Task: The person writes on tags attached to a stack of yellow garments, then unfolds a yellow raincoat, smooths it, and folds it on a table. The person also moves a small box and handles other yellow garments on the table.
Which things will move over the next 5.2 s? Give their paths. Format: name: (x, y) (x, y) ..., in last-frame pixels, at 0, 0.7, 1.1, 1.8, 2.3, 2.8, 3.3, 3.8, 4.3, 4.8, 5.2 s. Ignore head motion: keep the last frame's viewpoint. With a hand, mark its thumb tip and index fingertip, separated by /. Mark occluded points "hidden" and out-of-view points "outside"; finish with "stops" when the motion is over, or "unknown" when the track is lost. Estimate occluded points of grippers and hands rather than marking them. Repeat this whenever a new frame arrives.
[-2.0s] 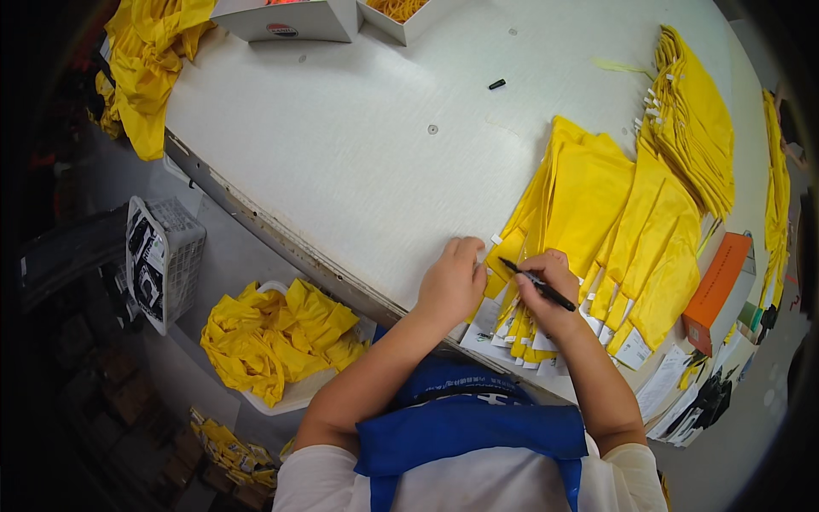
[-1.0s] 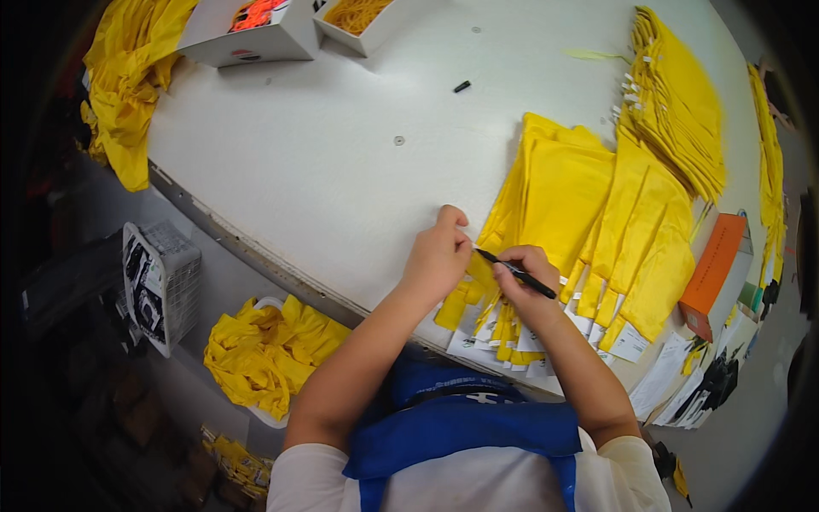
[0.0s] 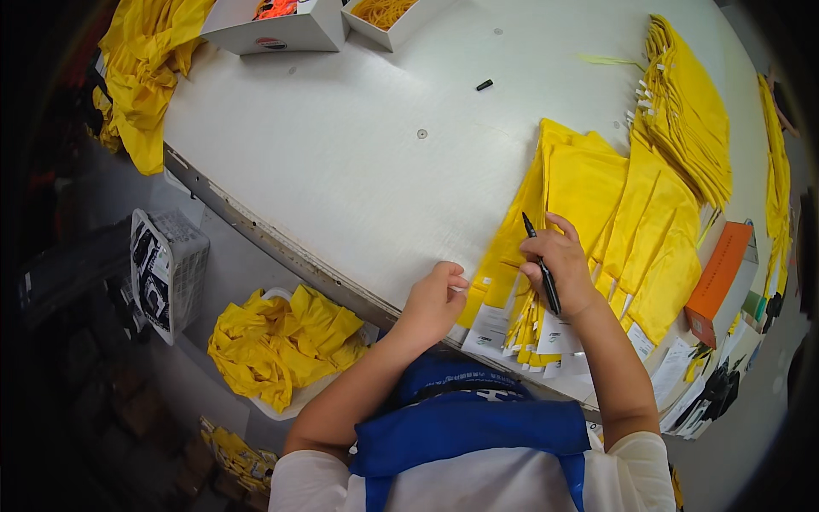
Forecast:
black marker pen: (541, 264) (501, 330) (496, 326) (559, 309) (612, 317) (578, 347) (535, 288) (529, 285) (594, 359) hidden hidden
black pen cap: (484, 86) (484, 86) (484, 86) (517, 193) (535, 293) (540, 338) hidden hidden hidden hidden hidden
left hand: (462, 294)/(461, 273) (452, 303)/(451, 294) (451, 300)/(451, 292) (490, 101)/(483, 81) (526, 303)/(529, 288) (515, 340)/(521, 330) (492, 300)/(492, 294) (487, 296)/(488, 290) (543, 349)/(547, 338) (484, 267)/(473, 223) (503, 243)/(487, 211)
right hand: (518, 269)/(525, 251) (485, 326)/(487, 314) (477, 322)/(482, 315) (540, 307)/(547, 300) (607, 314)/(613, 313) (560, 344)/(568, 343) (612, 336)/(627, 332) (641, 339)/(639, 341) (606, 373)/(610, 351) (724, 320)/(728, 320) (639, 301)/(661, 303)

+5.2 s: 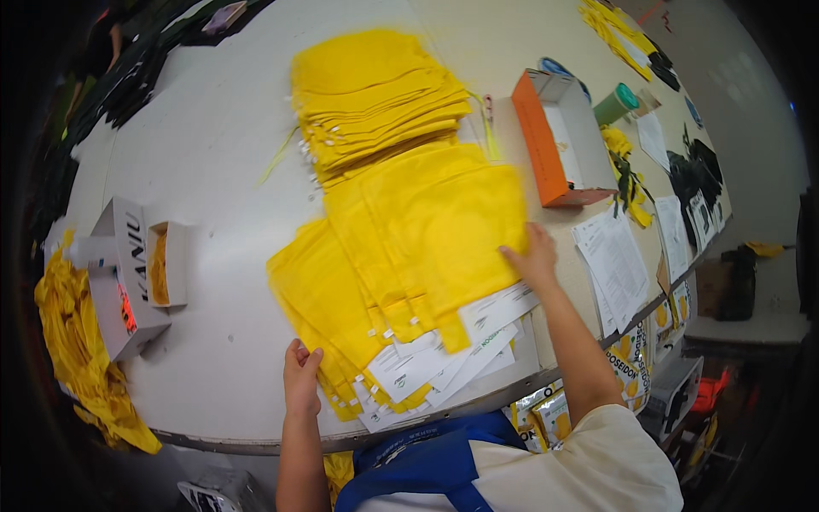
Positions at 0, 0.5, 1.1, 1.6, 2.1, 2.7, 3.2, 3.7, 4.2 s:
stack of flat yellow pouches with white cards: (409, 269) (384, 281) (345, 304) (347, 309) (356, 299) (352, 308) (325, 210) (386, 158) (385, 156)
bunch of yellow fabric scraps: (617, 142) (617, 142) (611, 144) (642, 159) (622, 171) (622, 171) (622, 171) (622, 171) hidden
left hand: (323, 352)/(307, 338) (333, 347)/(304, 329) (291, 370)/(268, 349) (294, 368)/(270, 348) (303, 360)/(279, 338) (327, 374)/(308, 347) (282, 307)/(273, 265) (339, 210)/(305, 187) (302, 444)/(274, 437)
right hand: (502, 253)/(526, 227) (460, 300)/(484, 259) (595, 155)/(630, 149) (643, 161)/(662, 159) (538, 180)/(548, 157) (413, 321)/(421, 279) (428, 232)/(433, 175) (465, 152)/(485, 134) (316, 389)/(279, 364)

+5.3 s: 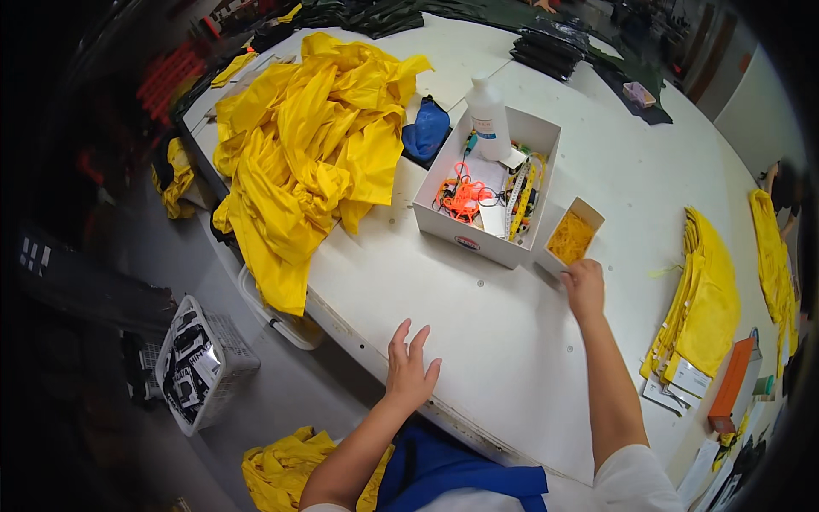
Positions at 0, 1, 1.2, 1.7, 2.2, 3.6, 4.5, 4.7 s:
small box of rubber bands: (571, 238) (452, 81) (452, 81) (452, 81) (452, 81) (452, 81) hidden hidden
white shoebox of supplies: (490, 186) (503, 181) (515, 155) (486, 93) (466, 81) stops
yellow hooded raincoat: (314, 154) (314, 154) (314, 154) (314, 154) (318, 133) (547, 296) (747, 261) (639, 251)
left hand: (435, 362)/(423, 329) (439, 237)/(444, 207) (428, 239)/(432, 207) (415, 259)/(415, 235) (308, 143)/(299, 123) (446, 385)/(445, 311) (700, 159)/(708, 165) (559, 298)/(574, 305)
right hand: (565, 277)/(570, 270) (553, 242)/(555, 249) (565, 201)/(560, 211) (534, 99)/(538, 102) (498, 217)/(508, 199) unknown

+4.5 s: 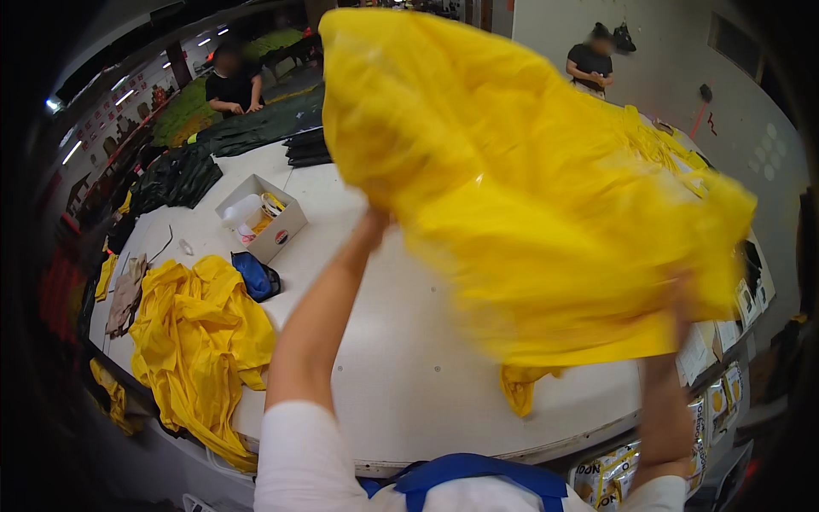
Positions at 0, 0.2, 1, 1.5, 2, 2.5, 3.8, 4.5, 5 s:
yellow hooded raincoat: (525, 192) (452, 252) (448, 265) (420, 286) (422, 295) (455, 270) (414, 314) (407, 323) (413, 326)
left hand: (395, 178)/(418, 167) (389, 344)/(411, 338) (477, 392)/(479, 378) (401, 371)/(398, 357) (411, 418)/(428, 412) (363, 176)/(399, 166) (470, 450)/(477, 452) (460, 500)/(473, 489) (388, 468)/(386, 459)
right hand: (639, 288)/(646, 267) (469, 380)/(471, 357) (564, 336)/(565, 335) (516, 397)/(523, 371) (549, 369)/(557, 333) (540, 338)/(537, 332) (521, 402)/(505, 393) (511, 404)/(499, 392) (539, 387)/(540, 382)

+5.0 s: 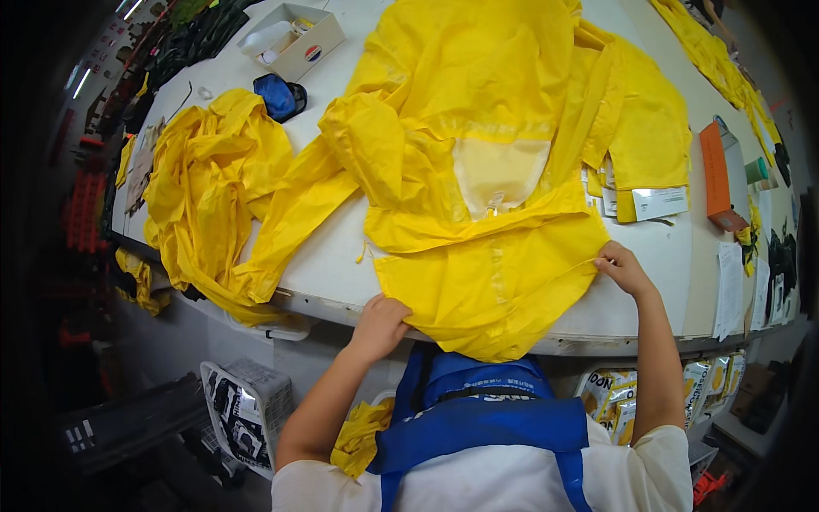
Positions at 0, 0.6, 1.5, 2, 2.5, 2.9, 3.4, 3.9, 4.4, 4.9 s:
yellow hooded raincoat: (473, 147) (478, 151) (475, 145) (477, 144) (475, 140) (472, 132) stops
left hand: (412, 324)/(412, 312) (401, 300)/(396, 303) (510, 313)/(511, 278) (477, 275)/(473, 235) (502, 310)/(502, 268) (506, 314)/(502, 275) (498, 304)/(500, 283) (493, 281)/(487, 272) (497, 288)/(494, 276) (486, 254)/(481, 245)
right hand: (600, 265)/(602, 261) (515, 340)/(514, 331) (560, 297)/(581, 273) (510, 314)/(496, 297) (552, 320)/(536, 300) (522, 271)/(537, 257) (519, 275)/(519, 258) (516, 289)/(509, 266) (522, 238)/(519, 221) (521, 255)/(521, 241)

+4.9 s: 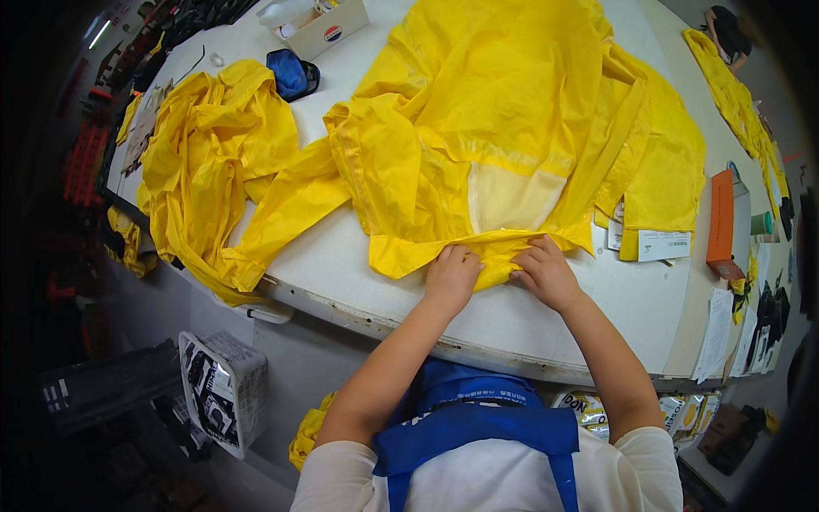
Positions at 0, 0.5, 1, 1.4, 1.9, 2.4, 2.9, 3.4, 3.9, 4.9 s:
yellow hooded raincoat: (484, 143) (485, 142) (490, 148) (487, 152) (488, 158) (492, 165) (490, 166) (490, 169) (495, 170) (508, 211)
left hand: (481, 269)/(477, 260) (471, 250)/(466, 243) (465, 283)/(457, 268) (469, 276)/(456, 276) (513, 303)/(510, 287) (520, 303)/(526, 297) (536, 310)/(532, 303) (522, 303)/(519, 300) (458, 296)/(454, 290) (398, 216)/(382, 209)
right hand: (517, 275)/(518, 261) (524, 266)/(523, 245) (526, 279)/(533, 273) (519, 281)/(525, 280) (524, 289)/(527, 279) (548, 303)/(551, 295) (545, 306)/(541, 304) (547, 311)/(552, 307) (556, 308)/(561, 306) (545, 359)/(535, 338)

